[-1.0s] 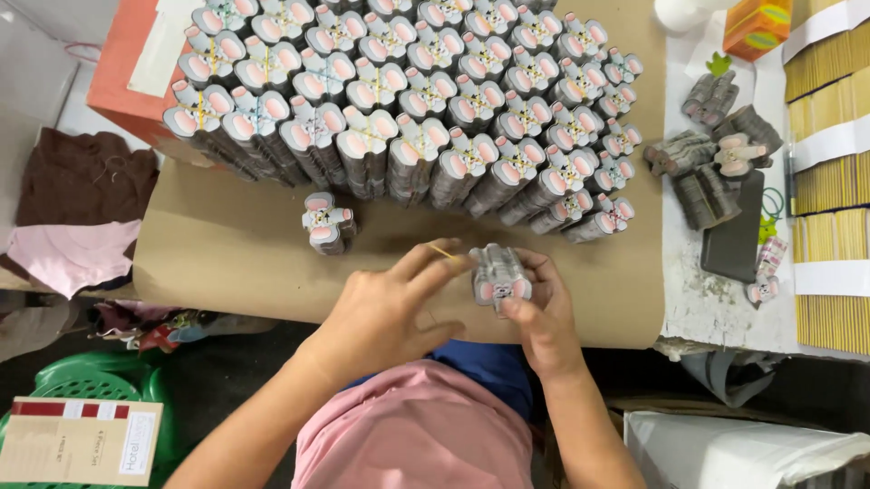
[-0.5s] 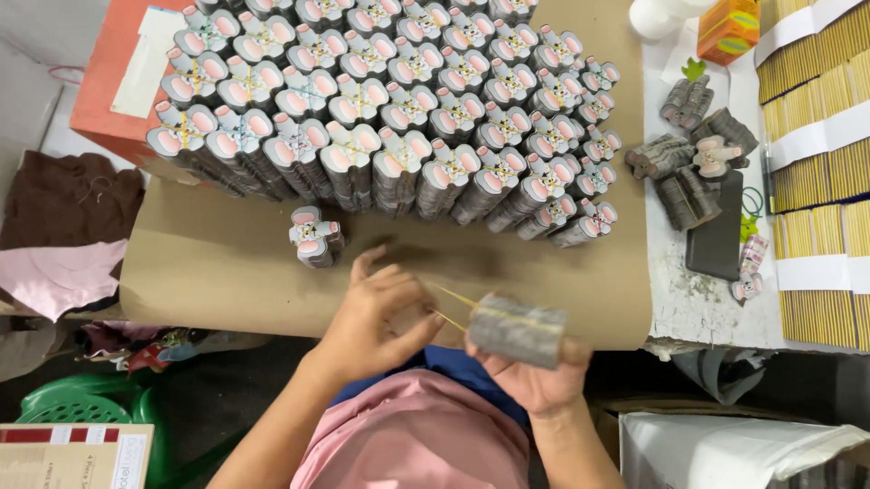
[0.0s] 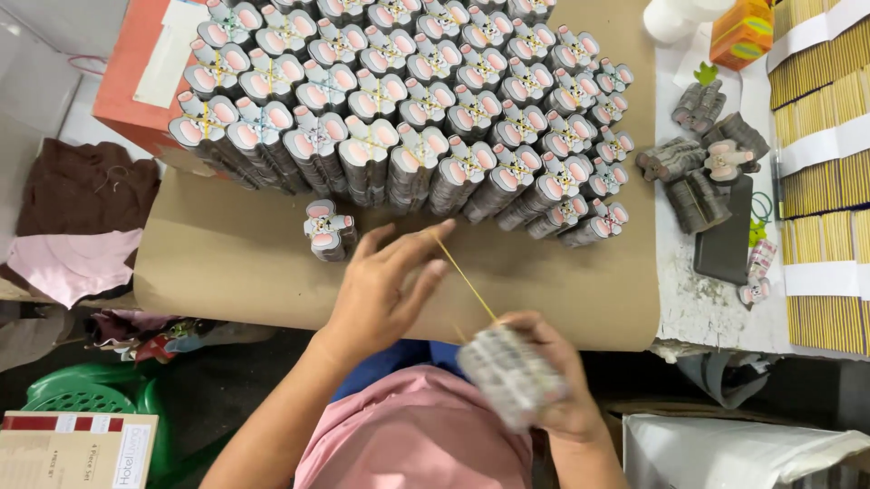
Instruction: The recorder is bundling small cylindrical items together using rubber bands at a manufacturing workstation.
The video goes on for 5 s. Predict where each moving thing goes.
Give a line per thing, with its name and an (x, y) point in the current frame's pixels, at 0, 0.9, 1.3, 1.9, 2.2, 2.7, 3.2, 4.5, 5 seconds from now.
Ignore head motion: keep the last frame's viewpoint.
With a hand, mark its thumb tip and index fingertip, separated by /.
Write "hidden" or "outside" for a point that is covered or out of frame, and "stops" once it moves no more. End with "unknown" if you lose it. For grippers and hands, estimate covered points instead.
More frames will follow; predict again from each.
stack of grey elephant cutouts: (511, 374) (500, 338) (500, 332) (664, 11) (579, 21) (583, 29) (574, 24) stops
stack of grey elephant cutouts: (329, 230) (329, 230) (329, 230) (329, 230) (329, 230) (329, 230) (329, 230) (456, 281) (479, 316)
left hand: (450, 285)/(457, 238) (508, 389)/(512, 285) (498, 355)/(491, 310) (444, 298)/(443, 292) (439, 294)/(440, 288) (440, 296)/(442, 288) (386, 272)/(330, 251) (423, 312)/(417, 308) (439, 316)/(430, 296)
right hand: (527, 408)/(495, 325) (512, 369)/(523, 279) (503, 374)/(526, 291) outside outside/(596, 4) (578, 24)/(576, 34) outside (436, 310)/(492, 262) (480, 356)/(486, 276)

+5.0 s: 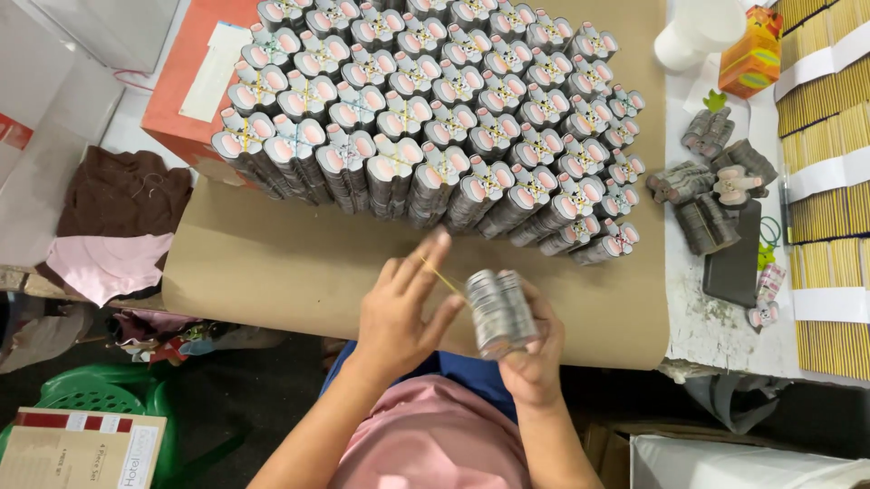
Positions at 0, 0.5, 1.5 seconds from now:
stack of grey elephant cutouts: (499, 312) (467, 307) (485, 279)
left hand: (459, 312)/(451, 292) (386, 263)/(409, 275) (469, 318)/(481, 250)
right hand: (498, 351)/(504, 276) (465, 338)/(497, 274) (474, 315)/(503, 251)

